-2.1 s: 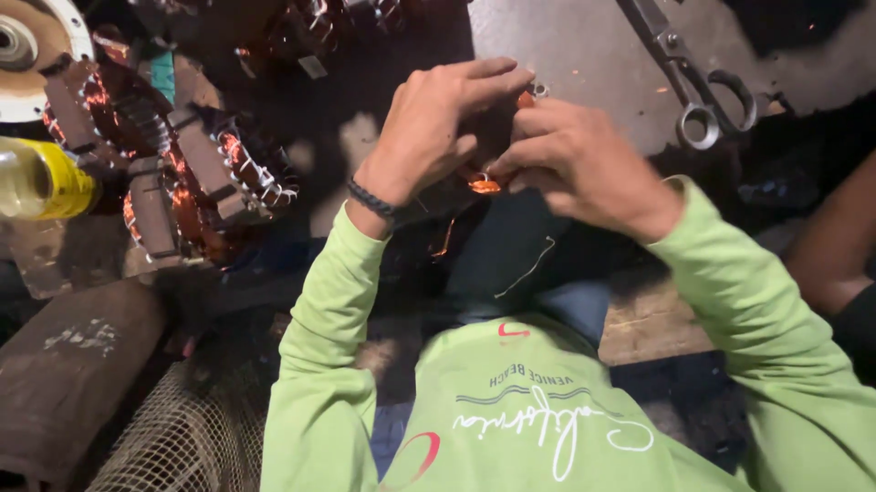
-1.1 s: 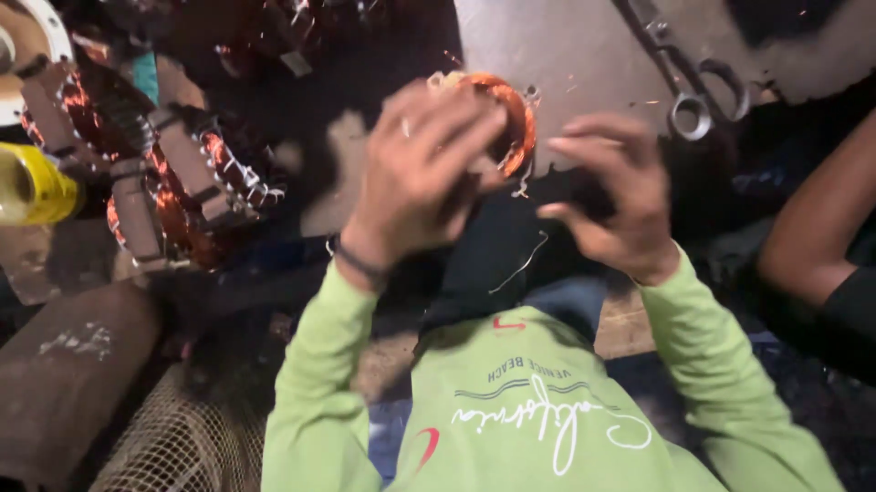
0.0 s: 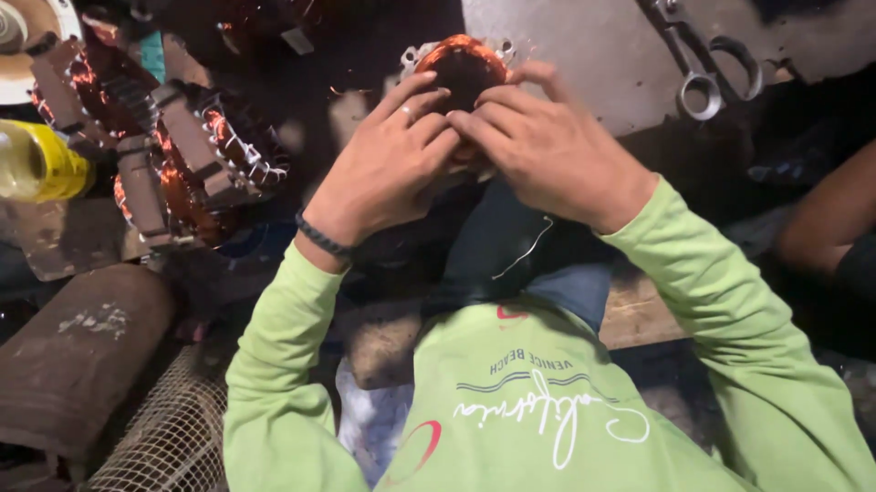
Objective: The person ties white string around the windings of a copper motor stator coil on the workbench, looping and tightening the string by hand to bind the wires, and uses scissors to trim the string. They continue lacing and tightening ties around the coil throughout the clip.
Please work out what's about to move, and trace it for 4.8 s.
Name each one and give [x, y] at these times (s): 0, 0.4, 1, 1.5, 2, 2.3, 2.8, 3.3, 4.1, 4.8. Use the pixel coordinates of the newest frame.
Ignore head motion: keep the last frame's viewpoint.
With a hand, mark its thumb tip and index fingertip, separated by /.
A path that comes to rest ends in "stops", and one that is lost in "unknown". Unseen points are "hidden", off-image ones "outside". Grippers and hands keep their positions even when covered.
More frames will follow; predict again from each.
round copper-wound motor stator: [460, 98] [458, 104] [464, 101] [466, 114] [463, 108] [469, 112] [463, 105] [481, 104] [478, 93] [472, 96]
left hand: [441, 175]/[454, 140] [443, 166]/[448, 138] [469, 164]/[469, 122] [466, 176]/[479, 138] [430, 171]/[439, 147] [436, 173]/[446, 153] [503, 195]/[489, 129] [461, 178]/[483, 139] [441, 173]/[458, 133] [517, 163]/[494, 130]
right hand: [490, 154]/[459, 115] [490, 153]/[461, 117] [484, 154]/[469, 106] [528, 265]/[511, 248] [476, 164]/[467, 149] [480, 175]/[465, 153] [521, 172]/[512, 140] [505, 176]/[485, 113] [498, 150]/[479, 136] [578, 84]/[543, 54]

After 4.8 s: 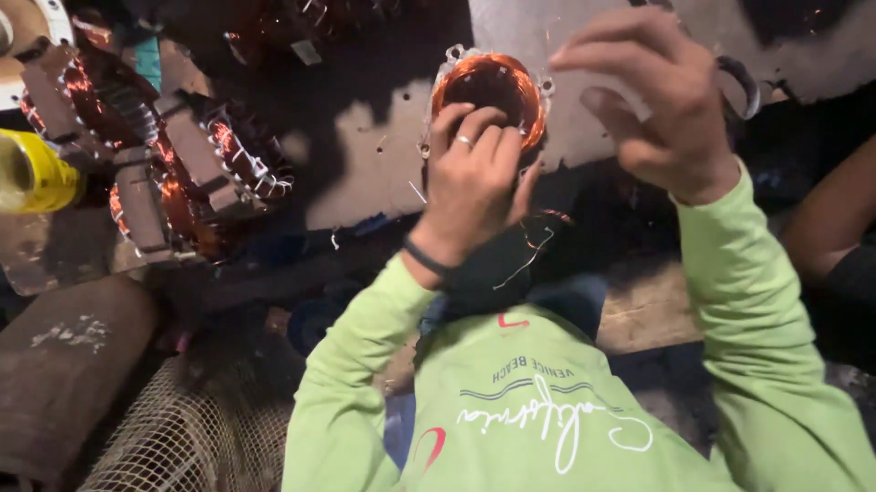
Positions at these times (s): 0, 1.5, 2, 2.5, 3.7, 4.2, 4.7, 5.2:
round copper-wound motor stator: [487, 109] [490, 120] [494, 122] [491, 117] [474, 127] [476, 131] [484, 116] [487, 113]
left hand: [530, 177]/[508, 144] [469, 184]/[469, 160] [459, 194]/[476, 160] [490, 180]/[473, 161] [435, 73]/[444, 29] [456, 100]/[449, 91] [492, 182]/[492, 132] [507, 186]/[508, 142]
right hand: [598, 104]/[566, 74] [521, 187]/[500, 156] [507, 196]/[500, 157] [509, 178]/[499, 155] [562, 172]/[566, 159] [508, 164]/[518, 115] [587, 183]/[578, 165] [564, 181]/[577, 150]

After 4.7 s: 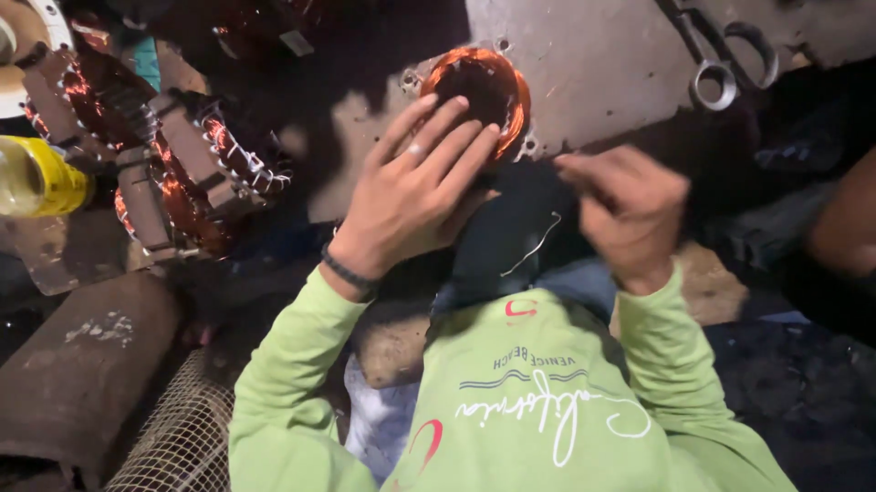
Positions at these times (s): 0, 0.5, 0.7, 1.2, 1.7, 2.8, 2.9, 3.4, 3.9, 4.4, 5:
round copper-wound motor stator: [474, 107] [479, 103] [482, 102] [483, 102] [486, 104] [484, 104] [485, 102] [486, 93] [486, 93] [488, 103] [495, 98]
left hand: [484, 174]/[481, 123] [502, 177]/[500, 133] [499, 174]/[503, 125] [508, 155]/[506, 126] [494, 180]/[511, 125] [490, 174]/[506, 124] [494, 170]/[506, 121] [490, 246]/[505, 224] [524, 253]/[536, 208] [494, 172]/[506, 126] [491, 182]/[516, 128]
right hand: [584, 170]/[573, 151] [560, 169]/[570, 137] [542, 156]/[548, 120] [592, 197]/[593, 185] [718, 203]/[717, 199] [530, 220]/[537, 214] [570, 206]/[576, 205] [560, 279]/[562, 271] [551, 151]/[557, 146] [611, 198]/[613, 196] [530, 160]/[555, 134]

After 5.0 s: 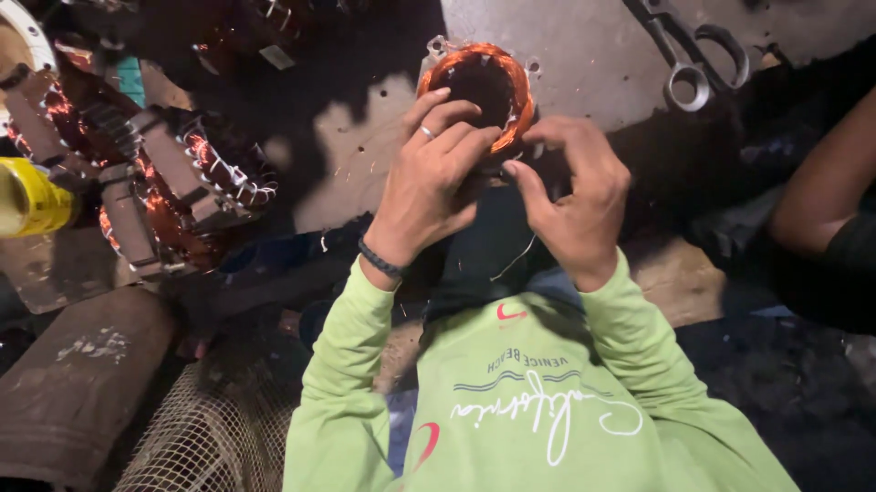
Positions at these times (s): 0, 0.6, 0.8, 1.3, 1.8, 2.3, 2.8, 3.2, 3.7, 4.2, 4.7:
round copper-wound motor stator: [476, 102] [474, 102] [479, 98] [472, 106] [472, 106] [496, 97] [474, 94] [466, 92] [466, 90] [469, 90] [474, 97]
left hand: [476, 185]/[497, 132] [478, 179]/[493, 131] [482, 177]/[495, 132] [466, 185]/[473, 171] [419, 179]/[311, 115] [505, 161]/[421, 42] [483, 167]/[392, 42] [424, 156]/[323, 62] [496, 177]/[481, 93] [503, 150]/[497, 108] [498, 168]/[498, 127]
right hand: [513, 163]/[536, 136] [502, 197]/[509, 187] [589, 169]/[601, 169] [549, 198]/[567, 164] [538, 150]/[538, 139] [601, 193]/[593, 192] [686, 205]/[683, 202] [533, 175]/[559, 119] [504, 142]/[522, 118] [573, 149]/[575, 146] [745, 174]/[765, 172]

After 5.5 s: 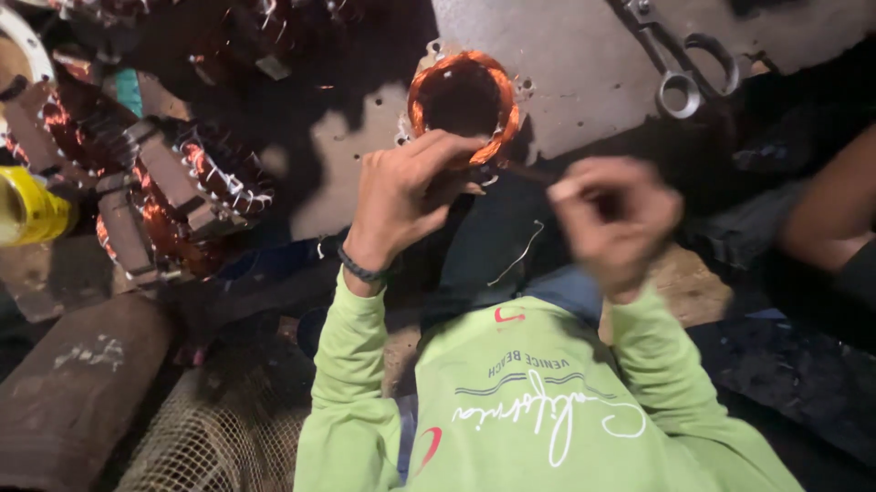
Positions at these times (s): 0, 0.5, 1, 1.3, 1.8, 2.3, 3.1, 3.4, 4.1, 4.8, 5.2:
round copper-wound motor stator: [461, 109] [465, 112] [465, 112] [467, 117] [466, 117] [465, 121] [465, 118] [479, 90] [479, 90] [483, 98] [475, 112]
left hand: [474, 180]/[480, 138] [438, 195]/[449, 182] [391, 207]/[314, 172] [509, 174]/[384, 120] [482, 186]/[360, 93] [484, 185]/[363, 93] [485, 181]/[366, 83] [466, 174]/[345, 66] [445, 326]/[465, 311] [500, 169]/[497, 130] [484, 188]/[493, 150]
right hand: [564, 188]/[579, 181] [539, 208]/[545, 185] [527, 124]/[532, 100] [532, 123]/[532, 114] [541, 245]/[540, 234] [641, 173]/[660, 166] [575, 172]/[589, 175] [506, 305]/[508, 294] [509, 147]/[541, 116] [620, 175]/[625, 173] [556, 169]/[578, 133]

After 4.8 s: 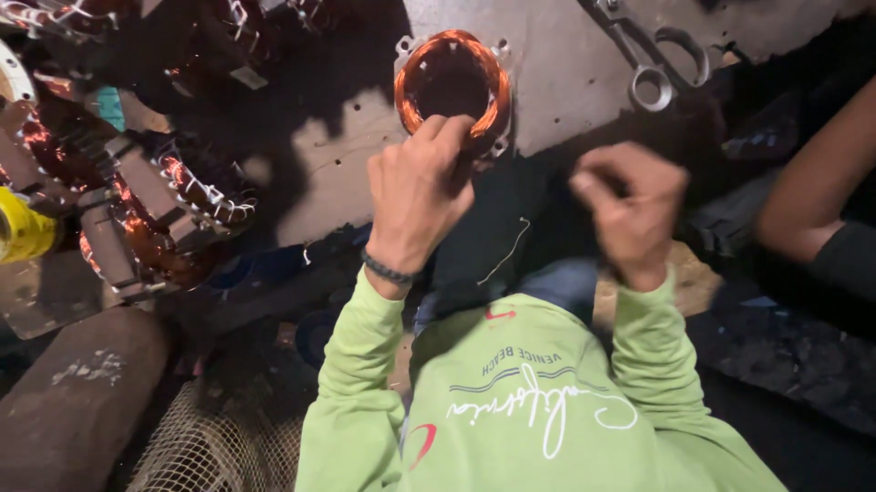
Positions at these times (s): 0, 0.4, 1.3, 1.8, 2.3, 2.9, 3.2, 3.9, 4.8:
round copper-wound motor stator: [452, 92] [444, 106] stops
left hand: [475, 163]/[469, 123] [460, 182]/[466, 143] [463, 178]/[467, 139] [462, 173]/[466, 139] [481, 175]/[473, 138] [474, 164]/[476, 128] [473, 158]/[474, 128] [475, 154]/[476, 126] [473, 150]/[477, 129]
right hand: [595, 163]/[600, 161] [528, 160]/[547, 122] [581, 171]/[595, 134] [546, 181]/[544, 176] [678, 147]/[671, 140] [492, 153]/[503, 146] [496, 162]/[502, 150] [606, 135]/[625, 130] [507, 180]/[518, 161]

